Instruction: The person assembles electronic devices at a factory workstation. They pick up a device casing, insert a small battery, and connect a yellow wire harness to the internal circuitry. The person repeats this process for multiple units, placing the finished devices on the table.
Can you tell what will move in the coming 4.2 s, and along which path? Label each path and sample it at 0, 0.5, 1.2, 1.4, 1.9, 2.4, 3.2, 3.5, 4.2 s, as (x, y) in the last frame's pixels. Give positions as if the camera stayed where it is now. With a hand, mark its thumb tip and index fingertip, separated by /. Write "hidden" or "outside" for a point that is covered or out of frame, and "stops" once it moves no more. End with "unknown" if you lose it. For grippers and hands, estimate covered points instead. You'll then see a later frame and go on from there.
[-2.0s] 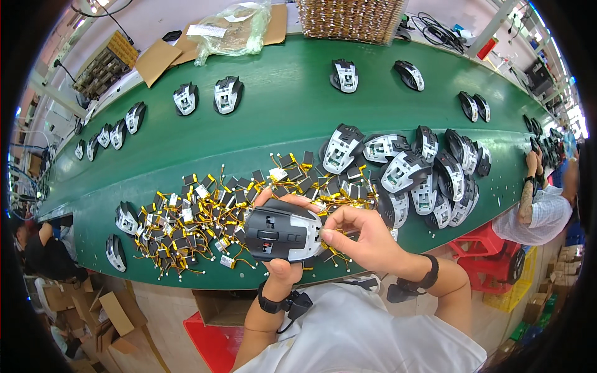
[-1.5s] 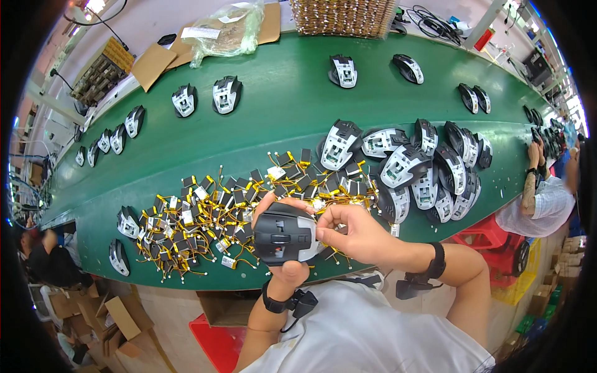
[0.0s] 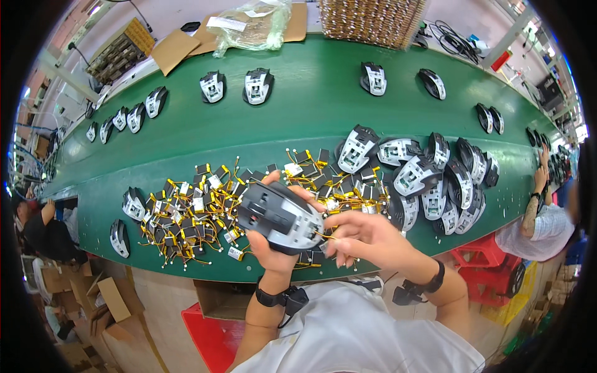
black and silver mouse casing: (282, 218) (290, 210) (301, 206) (295, 205) (302, 209) (312, 218) (306, 214) (302, 215) (298, 214)
small battery with yellow wires: (327, 245) (345, 219) (321, 220) (317, 221) (329, 223) (329, 234) (328, 229) stops
left hand: (241, 234)/(276, 172) (247, 207)/(288, 171) (262, 189)/(306, 174) (254, 190)/(298, 174) (258, 193)/(305, 176) (277, 201)/(324, 182) (264, 196)/(308, 176) (259, 200)/(307, 178) (257, 204)/(301, 176)
right hand: (338, 243)/(327, 235) (348, 229)/(337, 205) (339, 236)/(326, 220) (337, 242)/(323, 225) (341, 235)/(337, 227) (337, 238)/(346, 226) (338, 229)/(340, 219) (340, 236)/(339, 224) (335, 236)/(336, 224)

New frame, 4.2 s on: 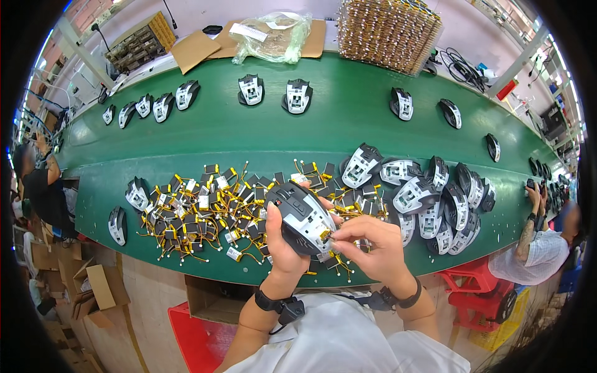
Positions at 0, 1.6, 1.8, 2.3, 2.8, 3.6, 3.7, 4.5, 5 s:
black and silver mouse casing: (302, 219) (287, 218) (285, 217) (291, 217) (296, 224) (311, 231) (313, 231) (486, 142) (487, 154)
black and silver mouse casing: (451, 113) (451, 113) (451, 113) (451, 113) (451, 113) (451, 113) (451, 113) (451, 113) (491, 99)
small battery with yellow wires: (326, 237) (318, 226) (315, 226) (318, 229) (321, 239) (325, 252) (325, 250) hidden hidden
left hand: (265, 205)/(308, 184) (251, 213)/(290, 185) (249, 212)/(288, 184) (260, 205)/(299, 187) (263, 205)/(305, 188) (284, 204)/(327, 205) (279, 204)/(322, 203) (233, 224)/(238, 202) (216, 222)/(222, 206)
right hand: (336, 244)/(338, 232) (331, 251)/(322, 230) (328, 252)/(318, 232) (337, 248)/(325, 232) (336, 252)/(321, 242) (329, 258)/(321, 217) (328, 257)/(318, 214) (476, 152)/(485, 136) (451, 121)/(457, 108)

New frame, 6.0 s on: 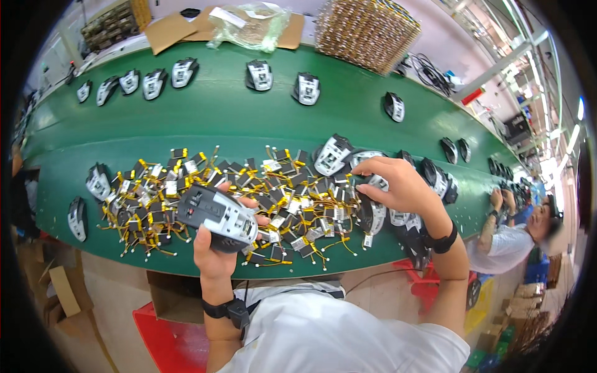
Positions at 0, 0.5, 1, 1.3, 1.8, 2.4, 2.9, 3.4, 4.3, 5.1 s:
black and silver mouse casing: (217, 217) (238, 237) (260, 237) (275, 228) (251, 222) (250, 224) (255, 237) (256, 232) (255, 226) (261, 219)
small battery with yellow wires: hidden hidden (334, 228) (334, 234) (295, 247) (305, 245) hidden hidden hidden hidden
left hand: (199, 227)/(226, 183) (234, 266)/(246, 199) (260, 265)/(272, 203) (278, 250)/(287, 195) (238, 233)/(274, 190) (233, 230)/(271, 191) (235, 237)/(255, 187) (243, 227)/(254, 189) (236, 209)/(261, 200) (243, 205)/(269, 196)
right hand: (363, 192)/(359, 177) (360, 246)/(359, 234) (351, 236)/(352, 228) (345, 222)/(335, 210) (304, 239)/(295, 226) (314, 231)/(309, 220) (304, 262)/(293, 255) (306, 265)/(289, 253) (300, 251)/(289, 242) (303, 255)/(287, 241)

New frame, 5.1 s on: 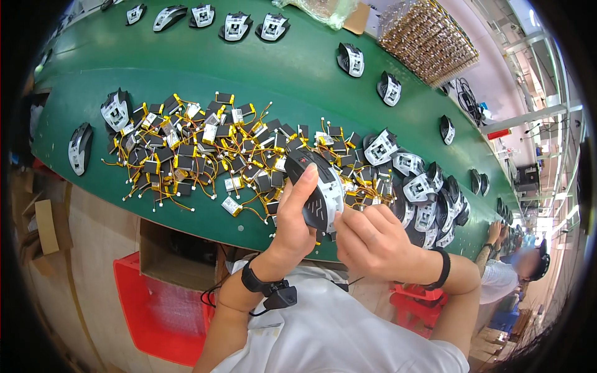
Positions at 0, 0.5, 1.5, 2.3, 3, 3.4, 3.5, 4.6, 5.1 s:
black and silver mouse casing: (315, 191) (315, 192) (319, 200) (319, 191) (314, 185) (325, 192) (319, 190) (322, 189) (309, 180)
small battery with yellow wires: hidden hidden hidden (377, 198) (336, 212) (344, 222) (340, 220) (346, 211) (331, 199)
left hand: (301, 172)/(328, 169) (319, 216)/(315, 135) (329, 239)/(319, 144) (327, 200)/(312, 143) (295, 164)/(326, 149) (308, 171)/(338, 155) (301, 168)/(333, 152) (305, 172)/(332, 152) (281, 163)/(317, 148)
right hand: (350, 238)/(342, 220) (348, 235)/(339, 217) (338, 234)/(324, 226) (379, 214)/(378, 185) (355, 233)/(347, 211) (366, 243)/(358, 230) (359, 243)/(352, 229) (354, 221)/(359, 206) (333, 229)/(338, 203)

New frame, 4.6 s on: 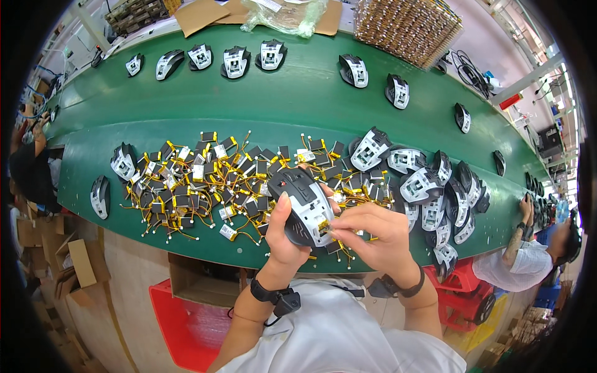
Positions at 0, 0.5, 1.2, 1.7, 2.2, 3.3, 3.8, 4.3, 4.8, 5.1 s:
black and silver mouse casing: (303, 207) (289, 200) (294, 202) (291, 202) (297, 206) (433, 110) (459, 134) stops
black and silver mouse casing: (463, 117) (463, 117) (463, 117) (463, 117) (463, 117) (463, 117) (477, 117) (470, 49) (287, 203) (303, 208)
small battery with yellow wires: (324, 228) (310, 217) (316, 224) (312, 222) (322, 229) hidden hidden hidden hidden hidden
left hand: (276, 196)/(308, 170) (256, 191)/(290, 170) (258, 192)/(296, 161) (253, 193)/(290, 164) (266, 203)/(296, 165) (336, 207)/(315, 155) (268, 191)/(267, 169) (323, 190)/(305, 151) (258, 205)/(299, 170) (274, 211)/(312, 177)
right hand: (335, 236)/(335, 221) (320, 245)/(313, 221) (334, 246)/(321, 234) (328, 247)/(311, 229) (332, 243)/(321, 230) (422, 127)/(432, 99) (464, 118)/(478, 115) (445, 100)/(435, 79) (404, 211)/(402, 201) (392, 210)/(393, 204)

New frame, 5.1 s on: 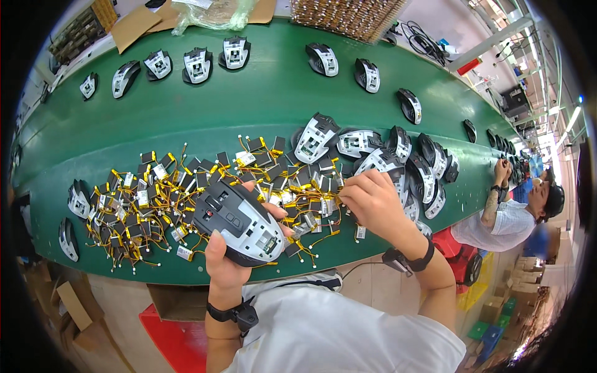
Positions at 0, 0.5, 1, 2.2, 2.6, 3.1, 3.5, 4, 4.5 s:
black and silver mouse casing: (240, 223) (250, 222) (252, 214) (237, 224) (244, 254) (268, 263) (272, 260) (270, 251) (244, 225)
small battery with yellow wires: (332, 209) (333, 203) (310, 227) hidden (292, 231) (297, 228) (301, 225) stops
left hand: (210, 233)/(249, 183) (228, 225)/(261, 183) (241, 222)/(263, 171) (230, 220)/(261, 176) (260, 287)/(282, 212) (285, 298)/(295, 222) (289, 294)/(297, 223) (286, 277)/(289, 209) (251, 241)/(258, 174)
right hand: (348, 198)/(348, 192) (346, 187)/(348, 175) (316, 222)/(314, 211) (316, 243)/(288, 233) (312, 223)/(304, 210) (321, 224)/(308, 216) (315, 221)/(312, 210) (322, 222)/(319, 218) (309, 243)/(310, 245)

